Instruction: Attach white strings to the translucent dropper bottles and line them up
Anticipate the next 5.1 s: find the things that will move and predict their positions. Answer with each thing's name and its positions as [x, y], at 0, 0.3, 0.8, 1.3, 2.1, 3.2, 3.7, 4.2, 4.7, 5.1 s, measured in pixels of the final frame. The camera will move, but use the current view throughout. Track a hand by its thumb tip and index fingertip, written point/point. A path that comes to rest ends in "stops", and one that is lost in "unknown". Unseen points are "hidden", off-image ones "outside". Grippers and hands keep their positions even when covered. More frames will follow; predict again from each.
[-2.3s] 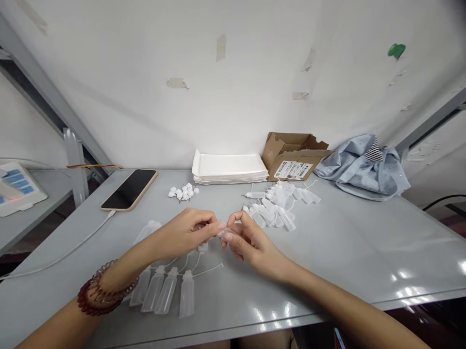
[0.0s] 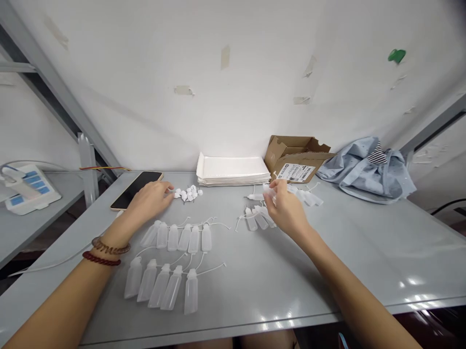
translucent dropper bottle: [207, 238] [207, 238] [207, 238] [203, 239] [206, 236] [214, 231] [216, 228] [215, 222] [224, 219] [217, 229]
white needle-tip cap: hidden hidden [171, 203] [172, 204] [171, 203] [213, 207] [215, 204] [213, 203] [218, 208] [216, 213]
left hand: [173, 193]/[174, 191] [177, 198]/[177, 196] [168, 206]/[168, 207] [169, 206]/[168, 207] [168, 206]/[168, 207] [217, 203]/[221, 214] [217, 205]/[217, 210] [215, 201]/[217, 207] [219, 207]/[218, 209] [217, 212]/[220, 218]
right hand: [267, 194]/[269, 190] [267, 199]/[267, 198] [200, 266]/[200, 224] [202, 260]/[198, 223] [206, 255]/[198, 227] [220, 237]/[208, 228] [217, 238]/[211, 223] [220, 235]/[220, 221] [222, 227]/[220, 228] [220, 240]/[210, 241]

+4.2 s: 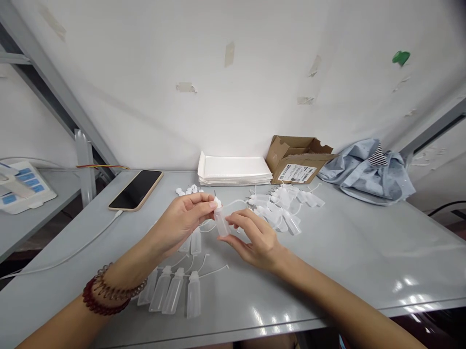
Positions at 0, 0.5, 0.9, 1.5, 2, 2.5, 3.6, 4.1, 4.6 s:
translucent dropper bottle: [221, 224] [228, 220] [223, 231] [220, 230] [223, 224] [222, 223] [226, 226] [263, 186] [279, 197]
white needle-tip cap: [217, 204] [222, 208] [220, 213] [216, 218] [217, 219] [215, 218] [217, 219] [256, 180] hidden
left hand: [219, 201]/[221, 208] [223, 208]/[221, 209] [221, 213]/[223, 219] [220, 215]/[217, 216] [222, 212]/[209, 225] [221, 211]/[207, 225] [224, 217]/[218, 225] [194, 189]/[196, 188] [187, 197]/[187, 198]
right hand: [224, 236]/[224, 222] [225, 228]/[223, 229] [225, 242]/[214, 243] [219, 244]/[219, 250] [224, 233]/[227, 239] [224, 226]/[225, 235] [230, 220]/[222, 234] [260, 186]/[257, 186] [280, 192]/[282, 196]

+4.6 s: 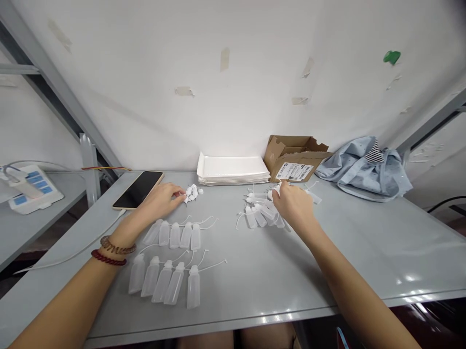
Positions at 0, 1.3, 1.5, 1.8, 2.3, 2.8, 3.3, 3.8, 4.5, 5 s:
translucent dropper bottle: [196, 238] [201, 230] [212, 222] [223, 219] [226, 215] [226, 213] [221, 217] stops
white needle-tip cap: hidden [185, 200] [189, 201] [209, 210] [213, 211] [213, 214] [212, 211] [213, 213] stops
left hand: [187, 196]/[187, 197] [186, 201]/[186, 203] [191, 201]/[194, 202] [213, 213]/[215, 209] [215, 214]/[221, 210] [215, 217]/[219, 214] [217, 218]/[223, 207] [215, 211]/[215, 213] [219, 215]/[211, 226] [219, 209]/[206, 229]
right hand: [277, 190]/[279, 194] [200, 246]/[192, 221] [211, 237]/[205, 213] [225, 236]/[220, 210] [235, 222]/[226, 206] [238, 211]/[226, 209] [226, 219]/[224, 230] [225, 219]/[226, 233] [227, 223]/[223, 228] [228, 224]/[221, 217]

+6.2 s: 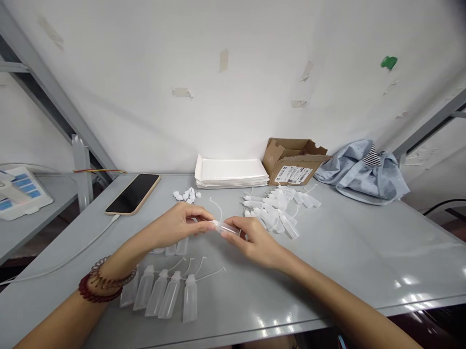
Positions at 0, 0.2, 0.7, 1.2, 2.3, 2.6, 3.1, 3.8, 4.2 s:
translucent dropper bottle: [228, 229] [245, 206] [276, 197] hidden hidden hidden hidden hidden hidden
translucent dropper bottle: [190, 300] [190, 300] [190, 300] [190, 300] [214, 244] [212, 238] [217, 233] [222, 227] [224, 233]
white needle-tip cap: [216, 225] [234, 199] hidden hidden hidden hidden hidden hidden hidden
white needle-tip cap: hidden hidden [179, 198] [175, 205] [210, 218] [214, 217] [218, 213] [210, 220] [213, 225]
left hand: [216, 224]/[214, 229] [191, 198]/[189, 205] [181, 200]/[183, 196] [177, 206]/[174, 210] [214, 216]/[212, 221] [218, 212]/[217, 222] [220, 212]/[217, 222] [211, 223]/[204, 224] [215, 224]/[210, 227]
right hand: [224, 232]/[225, 239] [241, 209]/[242, 210] [272, 198]/[274, 206] [223, 236]/[223, 231] [219, 258]/[211, 233] [218, 252]/[214, 230] [220, 250]/[205, 241] [231, 251]/[211, 247] [233, 254]/[216, 255]

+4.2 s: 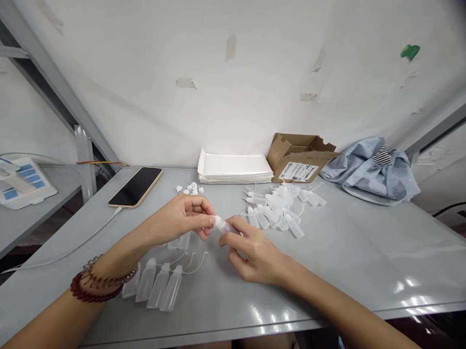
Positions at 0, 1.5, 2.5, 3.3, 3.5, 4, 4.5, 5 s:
translucent dropper bottle: [227, 229] [229, 227] [227, 230] [227, 231] [228, 233] [227, 229] [266, 199] [280, 198]
left hand: [218, 219]/[213, 223] [226, 220]/[216, 238] [225, 223]/[212, 240] [227, 222]/[212, 242] [225, 225]/[223, 239] [223, 219]/[213, 232] [189, 189]/[185, 197] [194, 200]/[198, 198]
right hand: [236, 250]/[219, 250] [233, 243]/[238, 245] [233, 243]/[224, 256] [232, 248]/[231, 254] [234, 247]/[240, 243] [226, 235]/[226, 233] [261, 199]/[261, 196] [279, 199]/[279, 199]

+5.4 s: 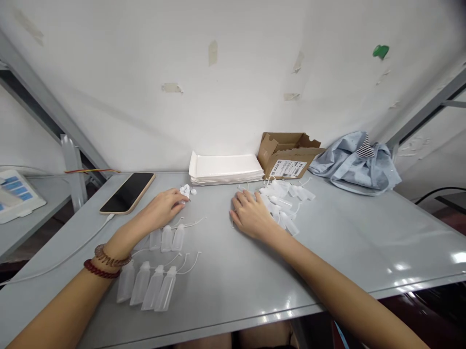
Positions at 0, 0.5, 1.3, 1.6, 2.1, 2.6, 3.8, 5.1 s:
translucent dropper bottle: [165, 291] [165, 291] [165, 291] [173, 286] [215, 233] [215, 230] [217, 227] [220, 231]
white needle-tip cap: hidden [181, 202] [189, 203] [190, 202] [205, 216] [208, 217] [212, 220] [210, 230]
pile of capped dropper bottles: [278, 204] [289, 204] [287, 208] stops
left hand: [187, 203]/[191, 203] [185, 202]/[187, 204] [191, 206]/[190, 203] [192, 205]/[190, 202] [208, 217]/[211, 216] [212, 220]/[215, 217] [216, 223]/[216, 219] [211, 234]/[211, 233]
right hand: [232, 211]/[234, 202] [265, 204]/[260, 202] [138, 346]/[168, 274] [162, 312]/[170, 267] [219, 248]/[212, 219] [218, 249]/[214, 216] [219, 240]/[218, 214] [210, 243]/[211, 229]

